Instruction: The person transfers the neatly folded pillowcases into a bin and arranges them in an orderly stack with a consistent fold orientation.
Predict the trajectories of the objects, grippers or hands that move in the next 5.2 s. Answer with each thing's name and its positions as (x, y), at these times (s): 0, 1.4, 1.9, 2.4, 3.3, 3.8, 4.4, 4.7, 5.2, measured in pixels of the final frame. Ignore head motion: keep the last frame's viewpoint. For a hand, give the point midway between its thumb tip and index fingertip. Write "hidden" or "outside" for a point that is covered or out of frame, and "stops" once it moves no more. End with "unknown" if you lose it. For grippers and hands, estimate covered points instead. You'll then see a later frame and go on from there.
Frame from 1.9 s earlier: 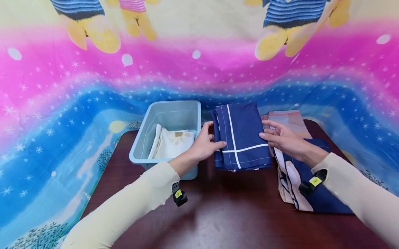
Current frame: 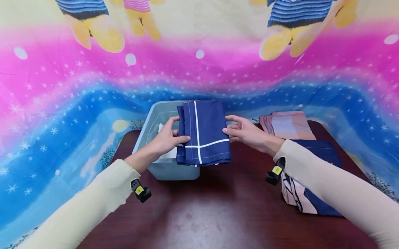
navy pillowcase with white stripes: (203, 133) (188, 126) (183, 127) (180, 127) (179, 130) (178, 132) (177, 133) (178, 134) (184, 142)
left hand: (187, 126) (171, 119) (166, 118) (165, 120) (163, 125) stops
right hand: (226, 123) (207, 117) (202, 118) (197, 121) (192, 124) (191, 126) (191, 126) (190, 127) (188, 128)

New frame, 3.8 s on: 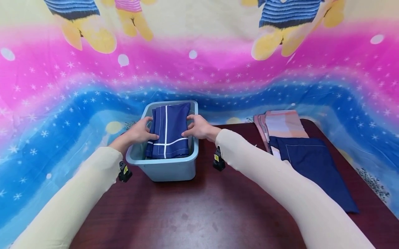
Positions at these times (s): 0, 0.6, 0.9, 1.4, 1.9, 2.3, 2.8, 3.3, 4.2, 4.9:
navy pillowcase with white stripes: (169, 131) (168, 133) (169, 134) (175, 142) stops
left hand: (157, 127) (157, 129) (157, 129) (158, 128) (160, 127) (161, 127) (165, 129) (170, 132) (183, 136) (192, 138)
right hand: (186, 126) (186, 127) (184, 127) (183, 129) (183, 127) (186, 126) (190, 130) (199, 138) (219, 138) (233, 137)

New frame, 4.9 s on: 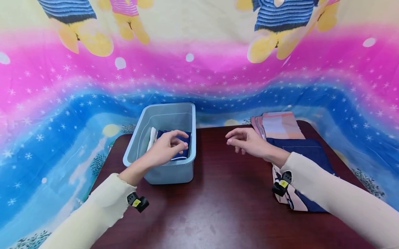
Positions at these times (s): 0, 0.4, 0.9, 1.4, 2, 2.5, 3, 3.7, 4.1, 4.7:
left hand: (190, 141) (199, 141) (210, 146) (216, 146) (228, 152) (232, 160) (234, 166) (233, 173) stops
right hand: (230, 139) (238, 139) (246, 138) (249, 138) (256, 139) (263, 145) (271, 149) (281, 159) (279, 164) (275, 166)

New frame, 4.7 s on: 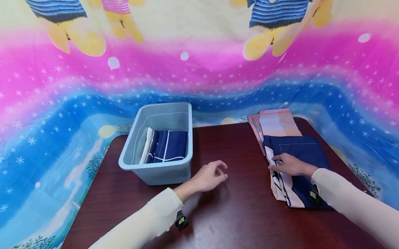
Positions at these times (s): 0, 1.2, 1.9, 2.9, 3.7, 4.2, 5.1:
navy pillowcase with peach cartoon print: (300, 173) (285, 173) stops
left hand: (230, 174) (234, 174) (241, 174) (246, 170) (254, 171) (258, 173) (259, 170)
right hand: (273, 164) (256, 162) (255, 161) (282, 153) (312, 156) (311, 162) (306, 166)

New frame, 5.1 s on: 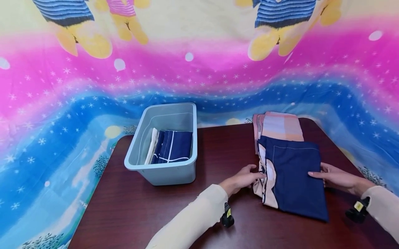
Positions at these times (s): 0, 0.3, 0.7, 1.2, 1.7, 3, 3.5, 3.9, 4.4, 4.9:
navy pillowcase with peach cartoon print: (291, 177) (292, 177) (287, 177) (283, 178) (282, 180) (277, 185) (277, 185) (277, 184) (275, 181) (273, 177)
left hand: (264, 171) (267, 176) (262, 180) (264, 175) (265, 177) (256, 175) (256, 176) (254, 176) (252, 172) (250, 168)
right hand: (313, 168) (314, 165) (309, 165) (302, 166) (299, 168) (293, 172) (293, 172) unknown

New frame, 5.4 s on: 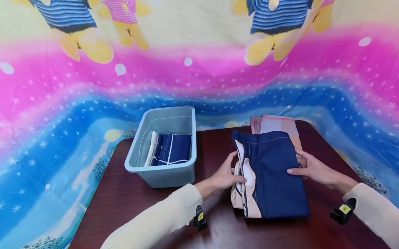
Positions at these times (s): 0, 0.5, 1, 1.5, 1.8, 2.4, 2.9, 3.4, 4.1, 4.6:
navy pillowcase with peach cartoon print: (269, 174) (265, 169) (261, 165) (257, 162) (252, 159) (242, 152) (231, 148) (220, 143) (206, 142) (198, 140)
left hand: (246, 166) (244, 161) (239, 158) (235, 154) (230, 150) (219, 142) (208, 137) (198, 133) (185, 131) (176, 130)
right hand: (291, 158) (289, 153) (283, 149) (280, 145) (275, 142) (264, 134) (255, 130) (244, 126) (232, 125) (223, 123)

